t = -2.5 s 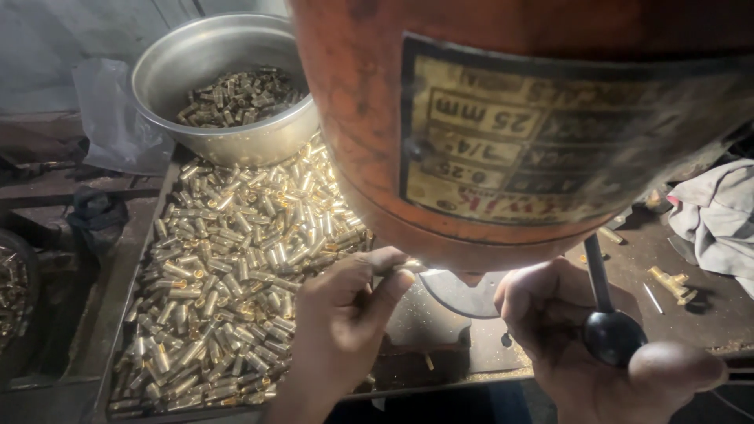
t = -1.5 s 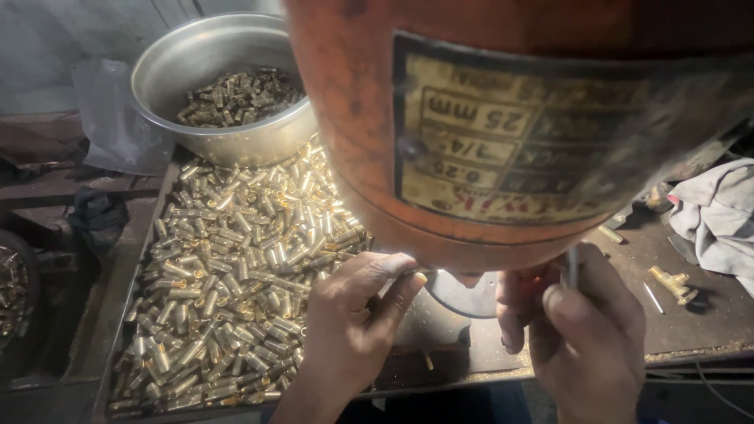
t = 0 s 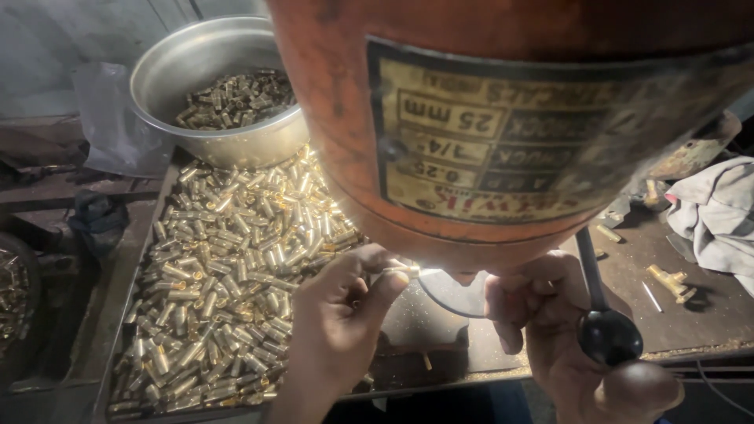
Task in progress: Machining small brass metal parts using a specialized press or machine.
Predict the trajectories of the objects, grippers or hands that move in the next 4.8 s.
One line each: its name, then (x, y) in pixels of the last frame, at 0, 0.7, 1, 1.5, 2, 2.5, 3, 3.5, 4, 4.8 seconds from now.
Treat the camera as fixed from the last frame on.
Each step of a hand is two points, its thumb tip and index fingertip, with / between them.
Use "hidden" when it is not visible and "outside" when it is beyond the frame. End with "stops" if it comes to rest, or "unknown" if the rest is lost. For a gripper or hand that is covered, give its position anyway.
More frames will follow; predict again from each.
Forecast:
press lever with black ball knob: (608, 329) (569, 303) (558, 293) (604, 325) (607, 326) (608, 324) (608, 324) (606, 328) (608, 327) (565, 298)
left hand: (399, 276)/(395, 261) (419, 275)/(409, 271) (419, 275)/(408, 270) (413, 274)/(407, 259) (353, 269)/(351, 255) (339, 277)/(341, 277) (342, 290)/(346, 285) (315, 302)/(313, 292) (397, 281)/(395, 261) (419, 277)/(411, 269)
right hand: (685, 373)/(511, 269) (570, 321)/(518, 264) (543, 298)/(516, 262) (633, 349)/(517, 264) (640, 363)/(517, 263) (646, 361)/(517, 264) (657, 369)/(516, 263) (650, 371)/(514, 266) (686, 372)/(515, 255) (557, 304)/(528, 248)

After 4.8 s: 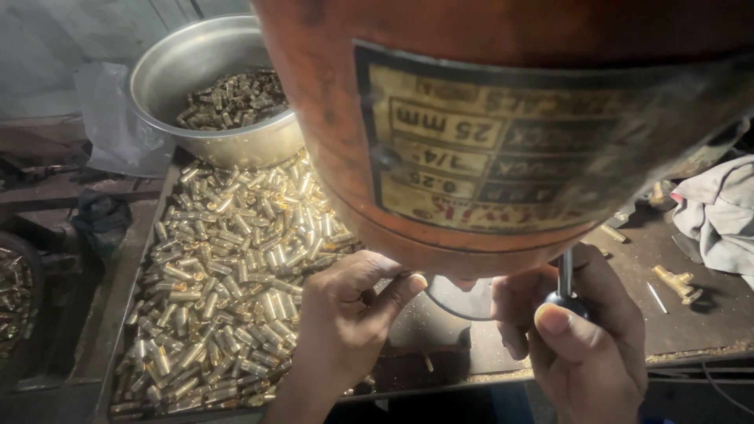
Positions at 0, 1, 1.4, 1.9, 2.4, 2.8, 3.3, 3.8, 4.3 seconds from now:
press lever with black ball knob: (565, 302) (604, 326) (609, 325) (603, 325) (567, 301) (548, 277) (604, 323) stops
small brass sleeve: hidden hidden hidden (410, 268) (406, 270) (381, 266) (352, 262) hidden hidden
left hand: (418, 279)/(409, 271) (343, 259)/(341, 242) (375, 270)/(364, 255) (408, 275)/(403, 267) (414, 276)/(410, 265) (415, 278)/(411, 267) (336, 276)/(337, 265) (340, 320)/(347, 302) (330, 307)/(333, 304)
right hand: (557, 308)/(529, 249) (626, 363)/(519, 259) (639, 361)/(518, 261) (694, 370)/(519, 261) (574, 320)/(531, 250) (543, 294)/(517, 257) (630, 367)/(522, 263) (619, 366)/(517, 262) (628, 370)/(520, 263)

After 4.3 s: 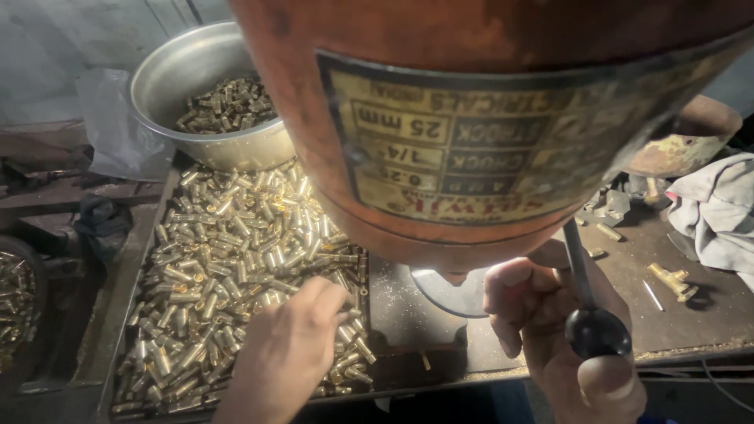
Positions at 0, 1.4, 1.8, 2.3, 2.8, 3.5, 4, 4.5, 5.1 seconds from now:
press lever with black ball knob: (595, 325) (585, 322) (551, 289) (586, 322) (592, 324) (592, 324) (586, 322) (550, 290) (592, 326)
small brass sleeve: hidden (400, 271) (380, 266) (356, 260) hidden hidden hidden hidden hidden
small brass sleeve: hidden hidden hidden hidden hidden (395, 267) hidden hidden (343, 267)
left hand: (329, 310)/(333, 308) (405, 278)/(395, 275) (408, 279)/(402, 272) (338, 270)/(342, 270) (345, 306)/(336, 294) (386, 275)/(382, 273) (410, 275)/(398, 274) (411, 276)/(400, 275) (327, 272)/(334, 270)
right hand: (618, 369)/(515, 266) (641, 349)/(515, 268) (554, 302)/(522, 257) (630, 354)/(514, 264) (638, 353)/(515, 254) (653, 358)/(516, 261) (619, 339)/(517, 263) (555, 303)/(528, 253) (645, 356)/(515, 260)

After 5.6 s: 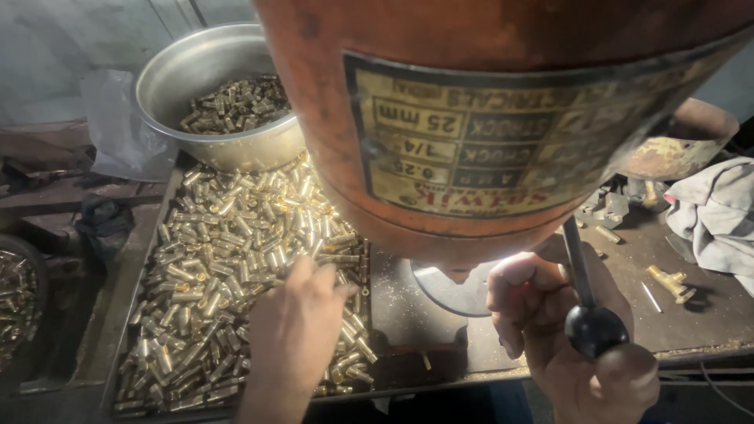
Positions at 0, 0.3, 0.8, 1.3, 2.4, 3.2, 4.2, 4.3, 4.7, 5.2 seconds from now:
press lever with black ball knob: (593, 323) (591, 321) (596, 322) (575, 315) (591, 322) (588, 321) (588, 319) (587, 321) (562, 301) (555, 292)
left hand: (353, 289)/(331, 280) (359, 285)/(349, 269) (391, 277)/(387, 269) (412, 278)/(402, 272) (332, 267)/(339, 264) (362, 321)/(346, 308) (407, 278)/(401, 273) (406, 275)/(397, 275) (409, 273)/(398, 274) (412, 274)/(401, 276)
right hand: (631, 348)/(518, 255) (633, 345)/(518, 263) (643, 350)/(515, 265) (607, 335)/(518, 266) (624, 344)/(522, 264) (616, 349)/(520, 263) (644, 349)/(520, 261) (630, 346)/(519, 262) (577, 317)/(520, 260) (559, 300)/(524, 260)

